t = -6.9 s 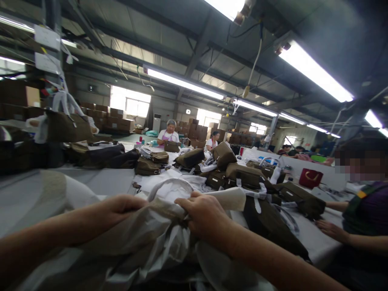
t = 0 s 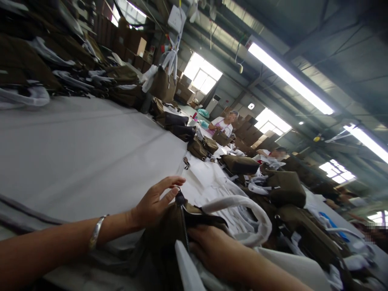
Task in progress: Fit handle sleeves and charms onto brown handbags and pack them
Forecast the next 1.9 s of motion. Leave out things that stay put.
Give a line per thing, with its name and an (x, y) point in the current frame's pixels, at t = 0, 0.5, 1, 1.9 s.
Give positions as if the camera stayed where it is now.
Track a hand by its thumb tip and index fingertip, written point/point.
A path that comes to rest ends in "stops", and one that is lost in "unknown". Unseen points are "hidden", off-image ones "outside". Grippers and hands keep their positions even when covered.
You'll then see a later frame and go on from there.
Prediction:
brown handbag with white-wrapped handles: (179, 247) (175, 243) (191, 255) (240, 266)
large white stuffing paper sheet: (291, 265) (291, 265) outside (264, 283)
left hand: (178, 184)/(184, 180) (187, 219)/(191, 205) (197, 201)/(198, 172) (315, 259)/(291, 239)
right hand: (190, 245)/(183, 241) (176, 245)/(164, 244) (308, 253)/(283, 228) outside

